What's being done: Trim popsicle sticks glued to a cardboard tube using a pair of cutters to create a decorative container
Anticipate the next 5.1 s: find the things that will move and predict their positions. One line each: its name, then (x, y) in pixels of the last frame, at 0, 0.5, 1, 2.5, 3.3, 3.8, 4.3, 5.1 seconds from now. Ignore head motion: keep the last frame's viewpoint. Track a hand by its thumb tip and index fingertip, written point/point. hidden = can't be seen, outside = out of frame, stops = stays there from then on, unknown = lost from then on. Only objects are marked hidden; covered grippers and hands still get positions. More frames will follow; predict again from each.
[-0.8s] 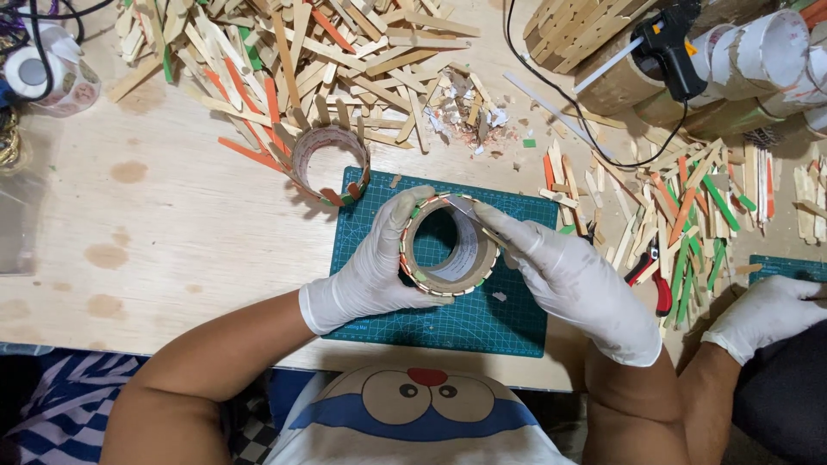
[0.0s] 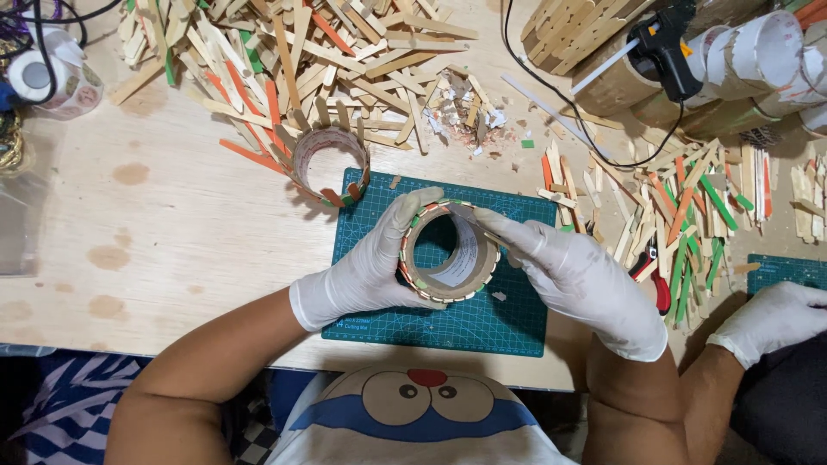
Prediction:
thin metal craft knife: (476, 225) (477, 227) (478, 233) (461, 227) (465, 220) (447, 227) (455, 226) (448, 226)
left hand: (446, 308)/(422, 203) (450, 307)/(422, 212) (450, 304)/(412, 207) (462, 293)/(414, 199) (467, 292)/(417, 200) (463, 292)/(415, 202) (456, 300)/(411, 202) (456, 296)/(412, 206)
right hand: (513, 251)/(478, 215) (510, 255)/(477, 218) (520, 264)/(484, 225) (499, 264)/(466, 222) (501, 252)/(469, 210) (489, 262)/(454, 224) (490, 265)/(460, 220) (488, 262)/(461, 223)

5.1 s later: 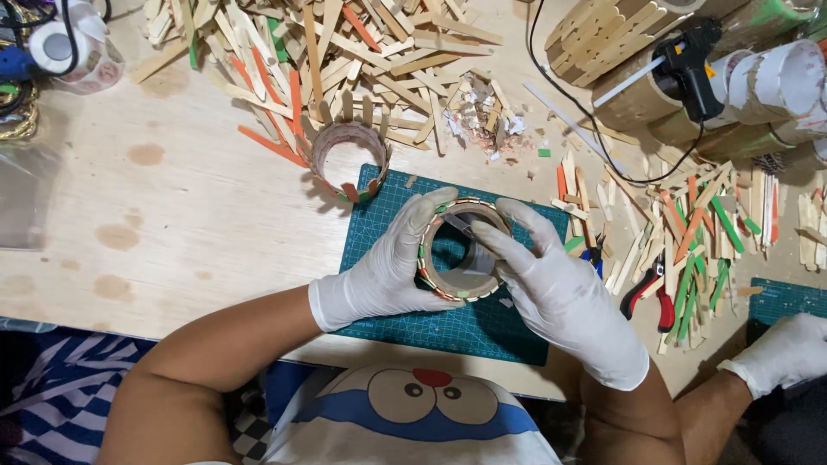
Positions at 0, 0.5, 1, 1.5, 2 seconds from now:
thin metal craft knife: (467, 229) (466, 228) (464, 232) (527, 244) (474, 272)
right hand: (504, 267)/(480, 227) (506, 269)/(481, 229) (503, 267)/(476, 229) (526, 271)/(529, 215) (521, 284)/(487, 256)

